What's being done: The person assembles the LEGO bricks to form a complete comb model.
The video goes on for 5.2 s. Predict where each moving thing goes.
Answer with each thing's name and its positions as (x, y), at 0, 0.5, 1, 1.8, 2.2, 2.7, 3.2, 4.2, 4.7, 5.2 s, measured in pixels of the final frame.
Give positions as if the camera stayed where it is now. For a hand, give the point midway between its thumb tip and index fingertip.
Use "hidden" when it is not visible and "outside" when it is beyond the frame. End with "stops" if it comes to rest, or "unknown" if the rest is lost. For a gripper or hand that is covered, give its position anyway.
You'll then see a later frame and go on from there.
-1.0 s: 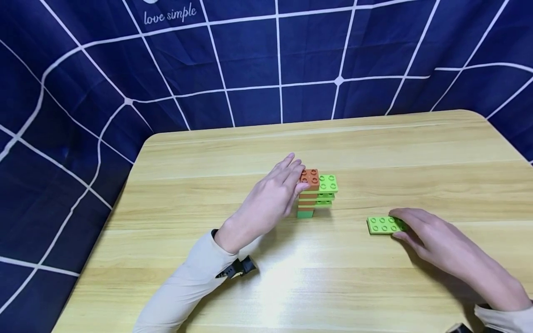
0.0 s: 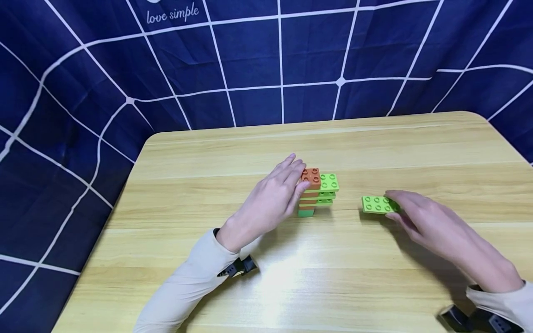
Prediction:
flat lime green LEGO plate: (381, 204) (377, 194) (373, 186) (350, 164) (340, 165) (329, 169) (323, 172) (320, 172) stops
right hand: (395, 203) (393, 195) (388, 183) (365, 165) (352, 164) (341, 166) (337, 170) (331, 169) stops

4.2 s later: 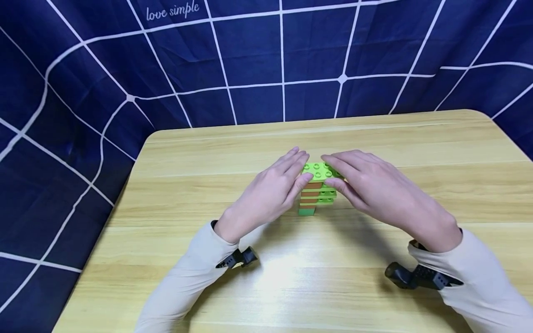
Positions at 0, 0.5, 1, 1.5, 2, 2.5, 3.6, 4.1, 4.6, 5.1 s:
flat lime green LEGO plate: (321, 171) (318, 172) (317, 171) (317, 172) (317, 171) (316, 173) (318, 162) (319, 159) (316, 155) hidden
right hand: (332, 169) (332, 168) (331, 168) (332, 168) (332, 168) (333, 170) (332, 182) (337, 177) (333, 177) unknown

